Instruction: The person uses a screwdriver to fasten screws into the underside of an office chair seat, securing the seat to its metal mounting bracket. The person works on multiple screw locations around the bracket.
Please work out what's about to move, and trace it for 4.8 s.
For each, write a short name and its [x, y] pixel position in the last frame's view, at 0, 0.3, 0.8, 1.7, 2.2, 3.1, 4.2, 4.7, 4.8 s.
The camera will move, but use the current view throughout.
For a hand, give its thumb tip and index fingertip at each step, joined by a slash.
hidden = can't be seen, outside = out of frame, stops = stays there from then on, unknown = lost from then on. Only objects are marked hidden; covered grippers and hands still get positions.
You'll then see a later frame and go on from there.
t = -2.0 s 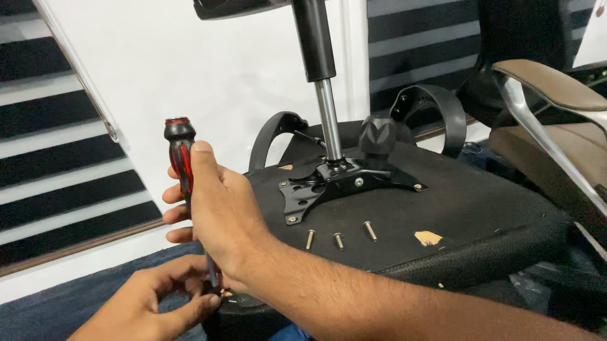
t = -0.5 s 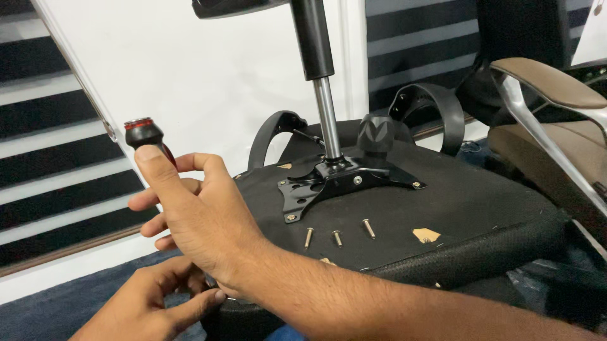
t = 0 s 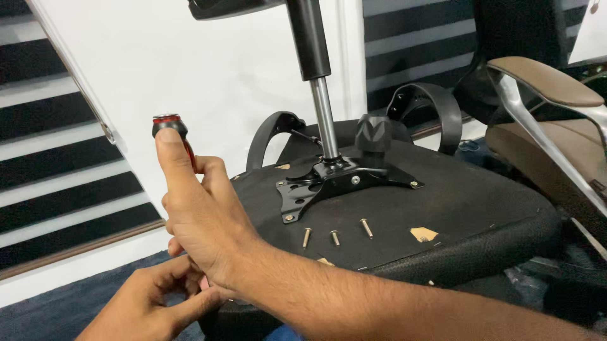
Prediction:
red and black screwdriver: [187, 194] [186, 193] [174, 195] [171, 195] [181, 196] [185, 194] [198, 192] [174, 194] [188, 190]
left hand: [222, 293]/[217, 289] [215, 297]/[222, 273] [215, 298]/[211, 293] [212, 299]/[199, 297] [218, 306]/[200, 306] [219, 304]/[207, 301] [219, 298]/[217, 281] [220, 292]/[206, 300] [220, 291]/[208, 299]
right hand: [171, 141]/[174, 179] [199, 136]/[166, 183] [174, 142]/[165, 186] [190, 141]/[172, 190] [201, 137]/[157, 195] [199, 144]/[166, 188] [186, 147]/[186, 184] [169, 154]/[169, 189] [156, 155]/[169, 179]

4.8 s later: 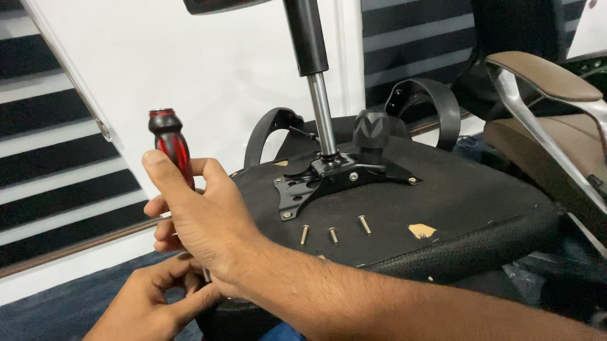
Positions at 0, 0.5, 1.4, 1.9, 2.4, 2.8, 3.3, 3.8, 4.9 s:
red and black screwdriver: [184, 188] [180, 192] [173, 192] [170, 194] [172, 191] [186, 189] [188, 189] [185, 189] [182, 189]
right hand: [150, 152]/[165, 176] [191, 149]/[172, 182] [171, 144]/[151, 194] [182, 140]/[148, 201] [185, 139]/[160, 183] [187, 133]/[176, 183] [204, 138]/[162, 191] [209, 142]/[170, 198] [197, 139]/[163, 199]

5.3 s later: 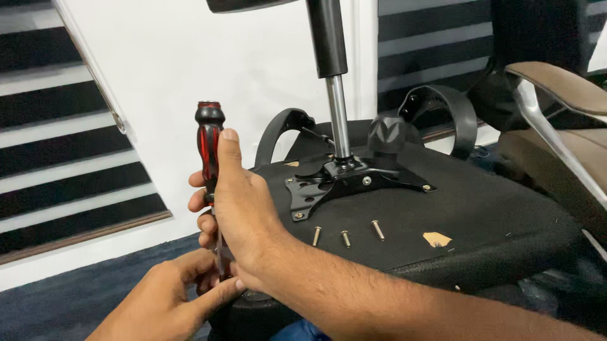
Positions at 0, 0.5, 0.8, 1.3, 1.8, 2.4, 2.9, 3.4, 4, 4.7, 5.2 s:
red and black screwdriver: [211, 185] [209, 186] [206, 188] [206, 187] [219, 185] [200, 187] [191, 189] [202, 186] [205, 185] [198, 187] [210, 181]
left hand: [226, 291]/[209, 299] [223, 296]/[217, 299] [239, 289]/[208, 301] [224, 286]/[206, 289] [237, 283]/[231, 279] [220, 293]/[223, 275] [225, 291]/[221, 288] [241, 284]/[235, 286] [221, 294]/[224, 298] [230, 289]/[213, 295] [224, 294]/[228, 289]
right hand: [230, 137]/[192, 188] [213, 139]/[194, 185] [230, 140]/[181, 182] [230, 140]/[188, 172] [215, 128]/[192, 165] [216, 137]/[173, 180] [200, 143]/[169, 185] [227, 141]/[183, 192] [214, 141]/[197, 180] [212, 151]/[194, 187] [185, 149]/[183, 192]

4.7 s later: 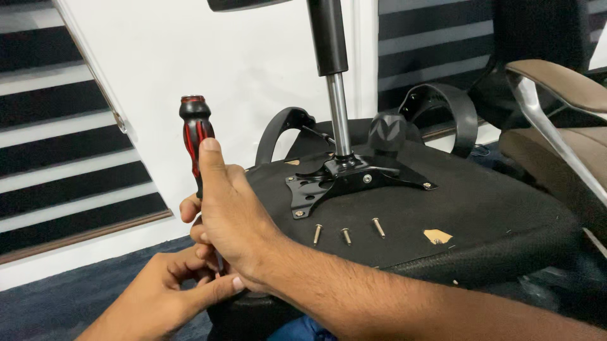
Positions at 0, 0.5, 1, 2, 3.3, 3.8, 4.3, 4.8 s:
red and black screwdriver: [202, 182] [214, 176] [198, 182] [204, 182] [209, 181] [205, 179] stops
left hand: [233, 283]/[217, 290] [228, 288]/[231, 284] [226, 290]/[236, 284] [234, 280]/[235, 276] [227, 286]/[232, 273] [234, 283]/[226, 275] [226, 284]/[226, 280] [240, 280]/[226, 269]
right hand: [215, 145]/[197, 182] [189, 143]/[187, 187] [206, 141]/[180, 193] [216, 142]/[189, 184] [212, 143]/[188, 184] [221, 138]/[188, 187] [228, 142]/[188, 194] [226, 139]/[191, 183]

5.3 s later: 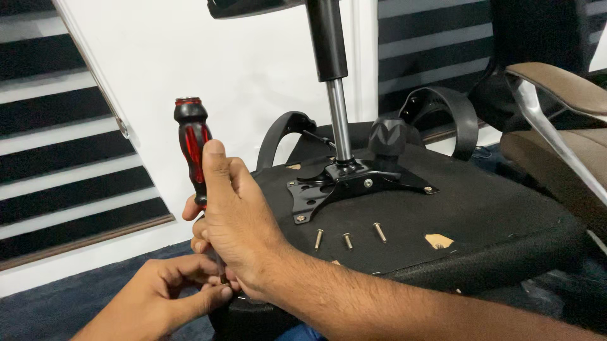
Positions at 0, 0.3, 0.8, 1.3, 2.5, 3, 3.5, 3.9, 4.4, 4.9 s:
red and black screwdriver: [201, 185] [189, 187] [208, 184] [218, 184] [221, 183] [223, 179] [202, 182] [199, 182] [203, 183] [207, 180]
left hand: [221, 293]/[229, 286] [230, 289]/[229, 280] [237, 289]/[223, 291] [230, 292]/[220, 294] [242, 290]/[216, 294] [237, 297]/[224, 286] [230, 294]/[228, 290] [241, 287]/[218, 293] [224, 291]/[233, 284] [237, 285]/[230, 272]
right hand: [216, 148]/[197, 184] [184, 158]/[191, 175] [229, 138]/[190, 177] [207, 139]/[194, 174] [225, 141]/[219, 163] [196, 142]/[214, 163] [213, 143]/[195, 172] [212, 140]/[182, 172] [211, 142]/[197, 165] [195, 157]/[200, 171]

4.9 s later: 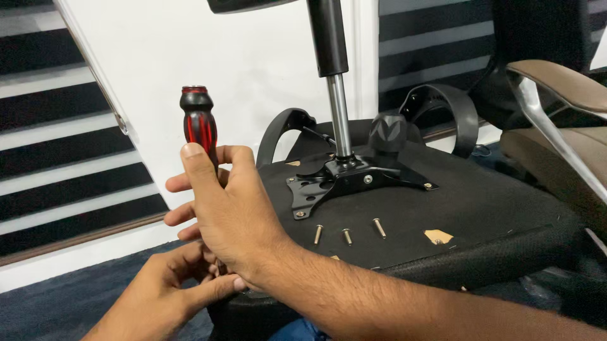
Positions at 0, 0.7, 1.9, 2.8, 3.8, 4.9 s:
left hand: [236, 280]/[230, 268] [227, 286]/[219, 277] [221, 289]/[219, 285] [227, 288]/[226, 283] [224, 289]/[235, 276] [222, 287]/[234, 274]
right hand: [194, 150]/[199, 165] [185, 149]/[197, 179] [210, 139]/[195, 174] [211, 147]/[220, 161] [214, 135]/[187, 167] [202, 141]/[191, 161]

